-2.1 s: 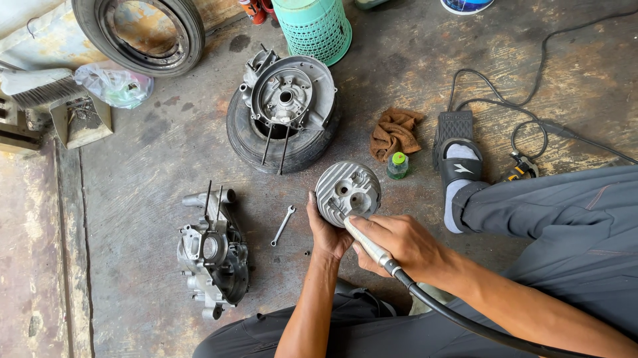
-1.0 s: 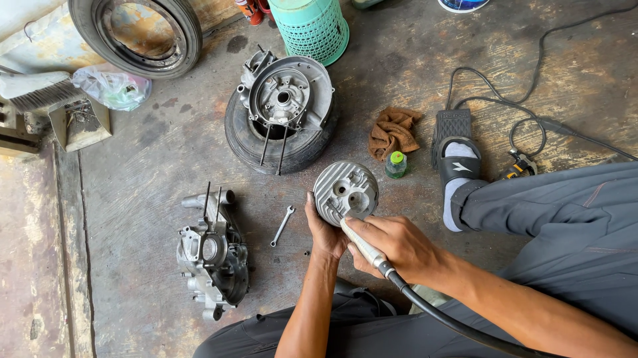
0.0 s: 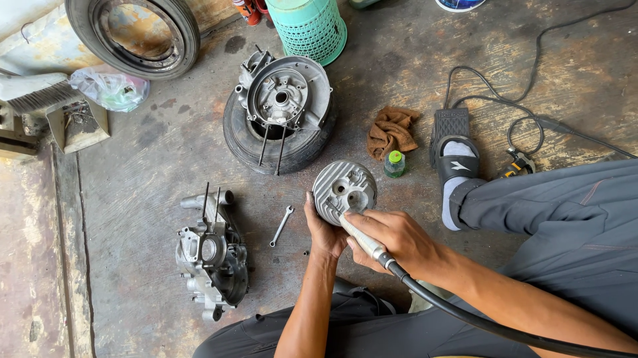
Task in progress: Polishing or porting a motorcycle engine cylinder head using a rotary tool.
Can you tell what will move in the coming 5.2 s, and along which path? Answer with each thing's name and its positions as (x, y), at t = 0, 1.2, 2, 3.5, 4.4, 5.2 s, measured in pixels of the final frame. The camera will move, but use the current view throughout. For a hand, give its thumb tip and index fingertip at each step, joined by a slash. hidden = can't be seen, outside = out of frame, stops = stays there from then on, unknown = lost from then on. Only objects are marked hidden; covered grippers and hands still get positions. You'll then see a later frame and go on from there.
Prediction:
silver flex-shaft rotary tool: (368, 242) (376, 229) (373, 232) (371, 241) stops
right hand: (354, 238)/(343, 218) (362, 228)/(351, 211) (359, 232)/(346, 214) (356, 239)/(345, 220) stops

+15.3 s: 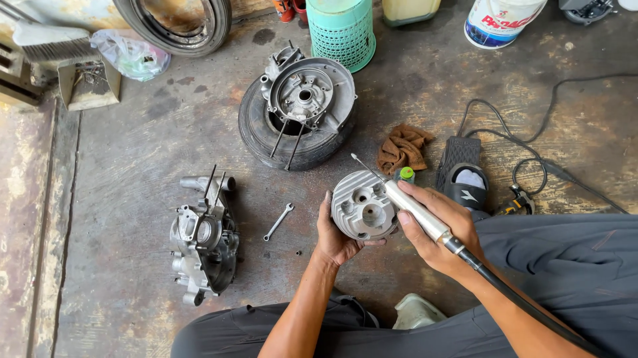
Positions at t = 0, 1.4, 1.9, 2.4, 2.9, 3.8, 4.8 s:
finned aluminum cylinder head: (364, 205) (369, 207) (370, 212) (371, 213) (362, 208) (349, 203) (348, 203)
silver flex-shaft rotary tool: (420, 212) (413, 214) (411, 221) (408, 224) (424, 226) (441, 261) (400, 261)
left hand: (323, 189)/(368, 196) (329, 188)/(375, 197) (329, 190)/(377, 202) (328, 191)/(374, 202) (324, 223)/(352, 199) (305, 201)/(341, 183) (307, 200)/(339, 184)
right hand: (403, 212)/(398, 184) (398, 216)/(394, 190) (394, 226)/(391, 197) (392, 229)/(387, 200) (408, 226)/(401, 199) (417, 265)/(408, 231) (386, 265)/(375, 235)

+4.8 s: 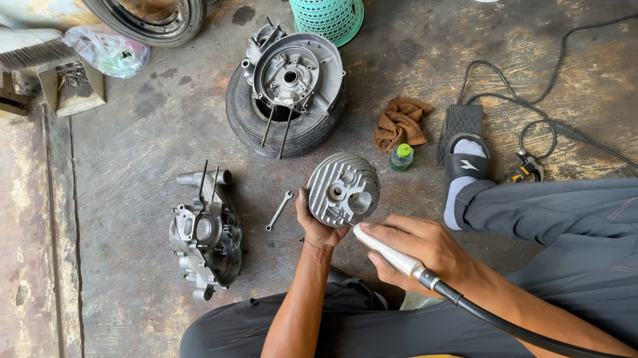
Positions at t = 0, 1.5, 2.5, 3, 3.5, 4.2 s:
silver flex-shaft rotary tool: (391, 254) (388, 247) (382, 242) (384, 242) stops
right hand: (377, 258)/(363, 228) (371, 245)/(356, 224) (367, 240)/(355, 222) (369, 243)/(357, 222) (368, 240)/(355, 220) (373, 243)/(358, 223)

